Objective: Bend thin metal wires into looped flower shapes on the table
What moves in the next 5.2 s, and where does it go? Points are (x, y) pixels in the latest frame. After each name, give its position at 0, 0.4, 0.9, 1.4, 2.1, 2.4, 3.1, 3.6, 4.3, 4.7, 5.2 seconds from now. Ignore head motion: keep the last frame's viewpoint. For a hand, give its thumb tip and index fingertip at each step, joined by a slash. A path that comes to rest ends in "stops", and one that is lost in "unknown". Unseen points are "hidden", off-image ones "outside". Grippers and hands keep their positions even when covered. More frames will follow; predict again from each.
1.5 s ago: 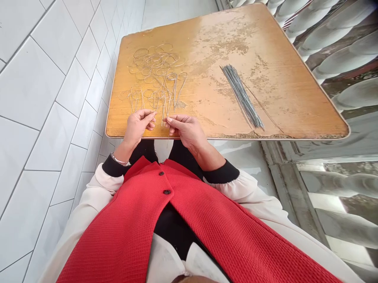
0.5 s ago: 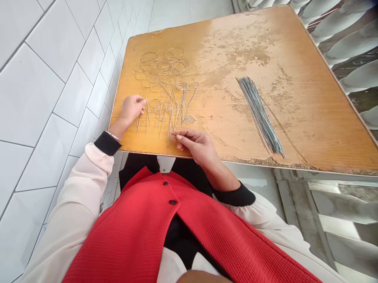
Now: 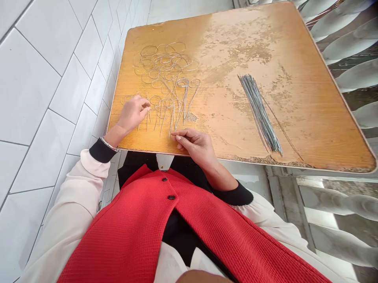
thin looped metal wire: (172, 130) (176, 121) (172, 96) (174, 97) (174, 98) (174, 98) (172, 100) (173, 101) (173, 95) stops
left hand: (147, 109)/(149, 109) (152, 111)/(153, 113) (164, 105)/(164, 108) (167, 99)/(167, 104) (169, 101)/(168, 106) (175, 106)/(173, 79) (174, 112)/(173, 92) (175, 111)/(175, 92) (170, 94)/(167, 98) (171, 93)/(166, 98) (167, 86)/(167, 98)
right hand: (172, 137)/(171, 136) (176, 127)/(175, 126) (171, 87)/(173, 96) (173, 90)/(174, 100) (171, 95)/(175, 100) (171, 98)/(177, 105) (170, 101)/(177, 108) (170, 102)/(174, 104) (178, 89)/(176, 95) (175, 92)/(175, 97) (172, 96)/(177, 100)

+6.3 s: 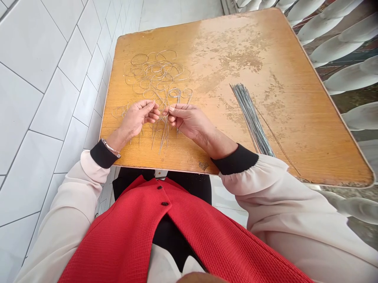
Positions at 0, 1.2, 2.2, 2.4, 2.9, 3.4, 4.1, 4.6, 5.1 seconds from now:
left hand: (157, 97)/(157, 108) (153, 106)/(153, 110) (149, 116)/(156, 110) (149, 115)/(155, 111) (152, 111)/(153, 113) (157, 104)/(155, 111) stops
right hand: (163, 109)/(166, 112) (162, 108)/(161, 111) (162, 116)/(168, 126) (160, 117)/(163, 119) (160, 116)/(162, 114) (159, 117)/(164, 118) (162, 110)/(163, 113) (162, 111)/(167, 115) (162, 112)/(166, 116)

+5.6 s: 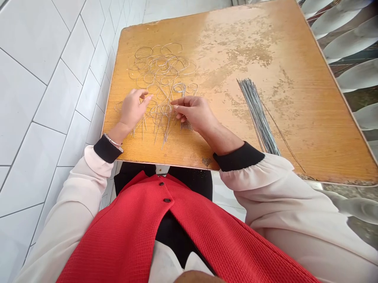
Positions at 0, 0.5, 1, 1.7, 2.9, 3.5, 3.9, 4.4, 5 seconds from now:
thin looped metal wire: (167, 106) (165, 117) (164, 114) (162, 110) (163, 106) (165, 106) (164, 106) (163, 107) (163, 111)
left hand: (151, 96)/(149, 98) (150, 103)/(154, 102) (153, 98)/(149, 102) (157, 94)/(155, 97) (158, 98)/(157, 100) (160, 100)/(159, 103) (159, 101)/(158, 105) (161, 98)/(159, 104) (158, 108)/(159, 110)
right hand: (171, 109)/(170, 106) (168, 119)/(171, 122) unknown

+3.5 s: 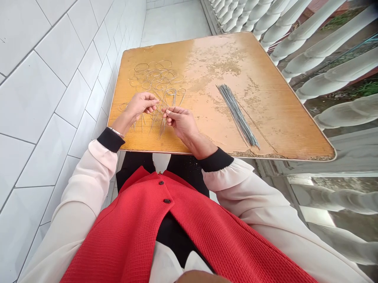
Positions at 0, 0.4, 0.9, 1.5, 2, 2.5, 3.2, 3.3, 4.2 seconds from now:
thin looped metal wire: (161, 106) (161, 106) (160, 106) (160, 109) (158, 112) (154, 118) (156, 120) (159, 122) hidden
left hand: (157, 102)/(156, 104) (157, 102)/(156, 104) (158, 99)/(157, 103) (156, 107)/(157, 109) (154, 107)/(154, 108) (152, 102)/(151, 105) (149, 103)/(149, 106) (149, 105)/(148, 107) (156, 118)/(158, 107)
right hand: (164, 113)/(163, 112) (163, 113)/(161, 112) (161, 113)/(161, 112) (162, 114)/(162, 112) (160, 115)/(160, 116) (158, 121)/(155, 123) (158, 129)/(155, 125) (161, 129)/(158, 126) (193, 134)/(188, 131)

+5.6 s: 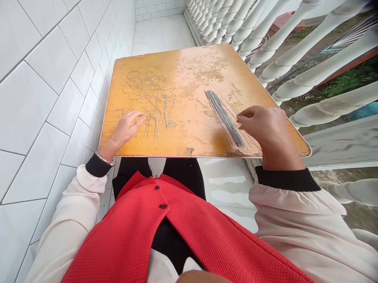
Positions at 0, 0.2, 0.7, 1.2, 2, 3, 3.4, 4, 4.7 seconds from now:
thin metal wire strand: hidden hidden hidden (226, 119) (171, 137) (158, 129) (156, 118) (154, 116) (154, 115)
left hand: (143, 119)/(145, 116) (143, 120)/(144, 117) (145, 122)/(147, 118) (146, 127)/(148, 123) (143, 120)/(145, 110) (131, 115)/(135, 116) unknown

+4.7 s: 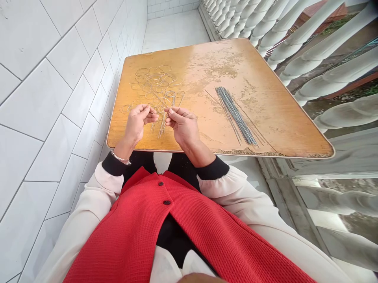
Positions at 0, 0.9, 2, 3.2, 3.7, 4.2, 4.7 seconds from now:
thin metal wire strand: (161, 110) (161, 116) (160, 117) (162, 114) (162, 114) (162, 113) (161, 122)
left hand: (150, 104)/(151, 112) (155, 116)/(158, 117) (158, 112)/(155, 115) (159, 118)/(159, 123) (160, 116)/(159, 124) stops
right hand: (164, 108)/(165, 112) (159, 117)/(159, 118) (158, 120)/(160, 123) (162, 110)/(164, 112) (161, 108)/(164, 111) (160, 107)/(166, 113) (159, 120)/(162, 124)

